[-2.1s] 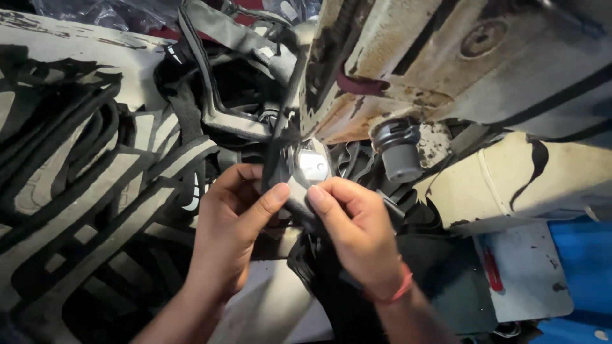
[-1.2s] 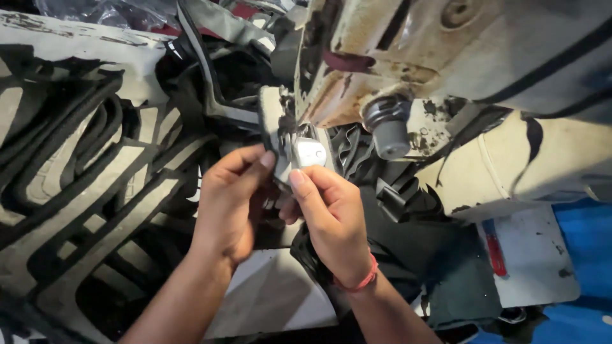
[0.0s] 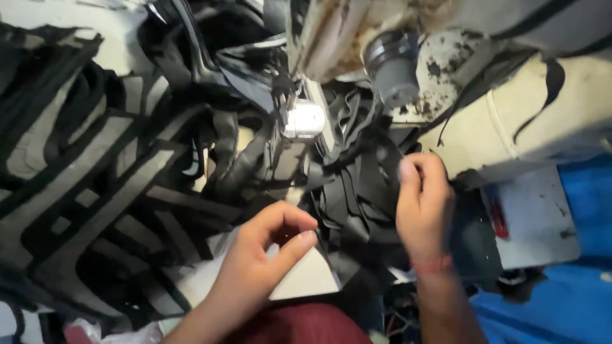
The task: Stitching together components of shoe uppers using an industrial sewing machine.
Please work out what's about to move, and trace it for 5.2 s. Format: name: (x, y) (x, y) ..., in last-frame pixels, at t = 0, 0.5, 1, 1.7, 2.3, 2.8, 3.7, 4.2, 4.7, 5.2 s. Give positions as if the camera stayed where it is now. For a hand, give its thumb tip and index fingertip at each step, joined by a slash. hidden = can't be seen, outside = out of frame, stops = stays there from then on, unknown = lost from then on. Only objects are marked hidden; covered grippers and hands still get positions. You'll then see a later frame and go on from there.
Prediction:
grey L-shaped shoe panel with black edging: (103, 218) (103, 218) (291, 243) (239, 203) (231, 228) (282, 236) (285, 207) (287, 161) (277, 146) (281, 95)
right hand: (404, 178)/(397, 176) (119, 309)/(81, 283) (311, 230)/(302, 171) (268, 255)/(265, 239) (275, 271)/(274, 277) (311, 301)/(310, 309) (314, 263)/(305, 269) (321, 194)/(314, 209) (294, 152)/(283, 166) (295, 151)/(280, 162)

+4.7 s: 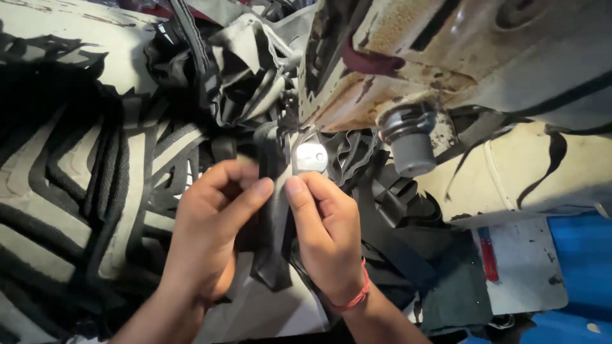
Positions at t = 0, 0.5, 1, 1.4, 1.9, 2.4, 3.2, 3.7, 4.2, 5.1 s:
grey L-shaped shoe panel with black edging: (274, 182) (281, 130) (284, 74) (284, 74) (284, 74) (284, 74) (284, 74) (284, 74) (284, 74) hidden
grey L-shaped shoe panel with black edging: (127, 215) (127, 215) (127, 215) (127, 215) (112, 249) (237, 258) (213, 237) (233, 273) (283, 268) (285, 216)
left hand: (263, 193)/(263, 179) (259, 182)/(262, 170) (263, 188)/(269, 193) (281, 262)/(300, 256) (272, 341)/outside (231, 241)/(255, 235) (218, 272)/(237, 257) (213, 200)/(229, 194) (274, 194)/(269, 166) (274, 209)/(280, 186)
right hand: (292, 191)/(280, 203) (293, 189)/(277, 199) (298, 265)/(294, 262) (327, 252)/(327, 248) (162, 303)/(171, 281) (272, 311)/(275, 278) (246, 298)/(244, 258) (273, 322)/(274, 335) (311, 326)/(311, 333) (316, 261)/(308, 276)

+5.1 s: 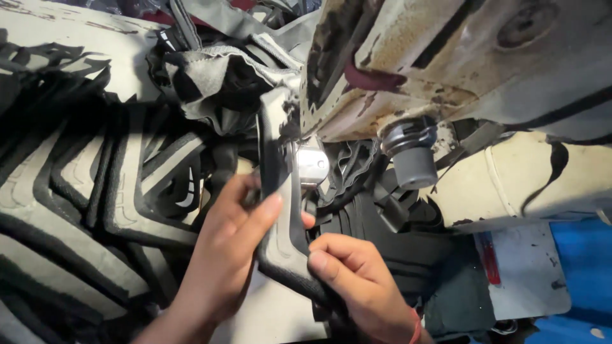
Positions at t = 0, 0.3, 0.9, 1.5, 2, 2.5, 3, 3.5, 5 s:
grey L-shaped shoe panel with black edging: (284, 215) (281, 175) (274, 184) (275, 111) (271, 107) stops
grey L-shaped shoe panel with black edging: (124, 201) (124, 201) (124, 201) (124, 201) (124, 201) (124, 201) (124, 201) (235, 258) (254, 276)
left hand: (273, 209)/(279, 186) (273, 205)/(270, 200) (258, 220)/(262, 205) (258, 146)/(256, 142) (307, 287)/(311, 271) (288, 292)/(293, 278) outside (225, 266)/(248, 259) (243, 212)/(248, 196)
right hand: (315, 260)/(307, 275) (316, 204)/(313, 222) (291, 195)/(277, 204) (270, 237)/(255, 238) (373, 241)/(371, 236) (383, 229)/(377, 230) (235, 249)/(237, 231) (292, 294)/(273, 274) (291, 322)/(290, 332)

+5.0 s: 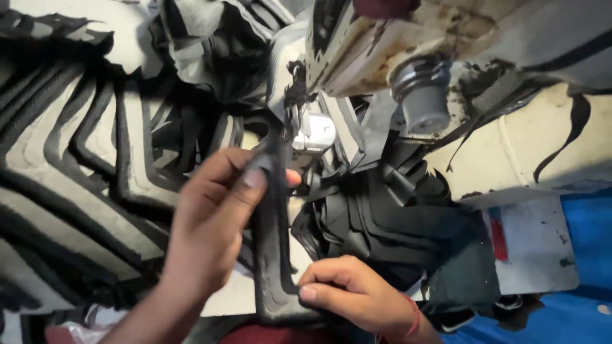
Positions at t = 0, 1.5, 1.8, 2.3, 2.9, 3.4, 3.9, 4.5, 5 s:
grey L-shaped shoe panel with black edging: (272, 248) (308, 162) (309, 140) (297, 129) (310, 59) stops
grey L-shaped shoe panel with black edging: (225, 139) (225, 139) (225, 139) (225, 139) (225, 139) (225, 139) (215, 194) (237, 206) (228, 233)
left hand: (262, 181)/(268, 164) (296, 190)/(297, 173) (297, 151)/(299, 133) (279, 174)/(286, 163) (293, 170)/(296, 152) (300, 243)/(315, 227) (310, 343)/(327, 343) (230, 216)/(263, 209) (225, 215)/(236, 180)
right hand: (307, 297)/(306, 307) (343, 190)/(336, 202) (326, 164)/(315, 165) (317, 159)/(303, 172) (344, 228)/(337, 223) (320, 252)/(316, 235) (254, 252)/(253, 234) (276, 268)/(268, 240) (270, 275)/(265, 274)

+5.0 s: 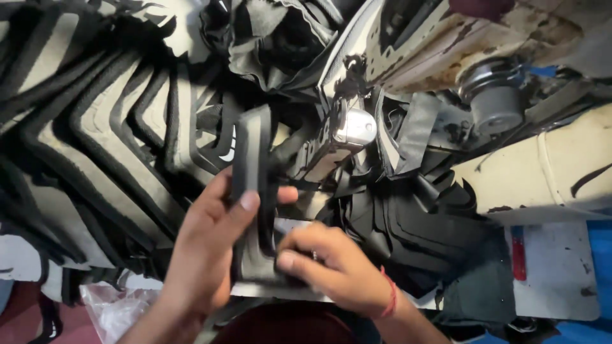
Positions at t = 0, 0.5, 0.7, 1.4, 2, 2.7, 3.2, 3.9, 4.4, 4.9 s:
grey L-shaped shoe panel with black edging: (253, 215) (315, 239) (320, 235) (325, 203) (334, 143) (332, 124) (344, 52) stops
grey L-shaped shoe panel with black edging: (184, 148) (184, 148) (184, 148) (184, 148) (184, 148) (184, 148) (184, 148) (184, 148) (186, 155) (264, 221)
left hand: (250, 198)/(262, 165) (327, 188)/(319, 155) (330, 178)/(327, 144) (333, 153)/(329, 125) (323, 164)/(319, 160) (308, 161)/(312, 148) (320, 94)/(322, 84) (337, 270)/(345, 235) (310, 328)/(303, 327) (261, 204)/(290, 197)
right hand: (287, 262)/(281, 261) (324, 300)/(326, 308) (332, 304)/(337, 313) (337, 263)/(327, 268) (366, 166)/(357, 182) (350, 150)/(337, 168) (321, 197)/(310, 189) (377, 249)/(373, 241) (237, 217)/(227, 188) (298, 273)/(294, 244)

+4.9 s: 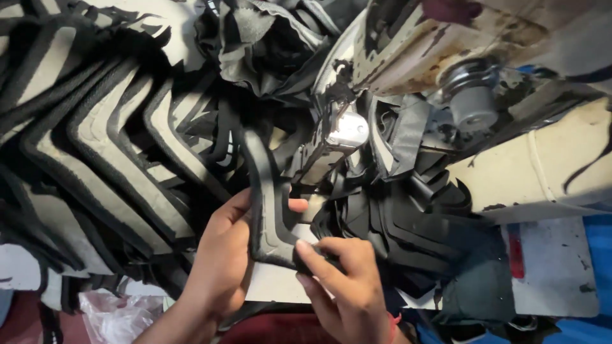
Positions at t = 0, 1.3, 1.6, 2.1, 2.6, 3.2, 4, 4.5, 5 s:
grey L-shaped shoe panel with black edging: (269, 225) (331, 227) (335, 222) (342, 191) (349, 126) (346, 132) (359, 27) (346, 43) (346, 43)
thin black lining strip: hidden hidden hidden hidden hidden hidden hidden (395, 218) (302, 249)
left hand: (264, 207)/(293, 200) (332, 181)/(326, 144) (334, 155)/(327, 130) (329, 150)/(324, 122) (329, 173)/(324, 164) (308, 189)/(307, 180) (315, 100)/(317, 103) (335, 241)/(336, 238) (304, 235)/(316, 219)
right hand: (302, 275)/(299, 246) (332, 299)/(330, 307) (336, 289)/(335, 297) (347, 253)/(333, 258) (372, 173)/(363, 185) (346, 155)/(333, 164) (307, 230)/(300, 219) (414, 208)/(412, 204) (320, 238)/(316, 234)

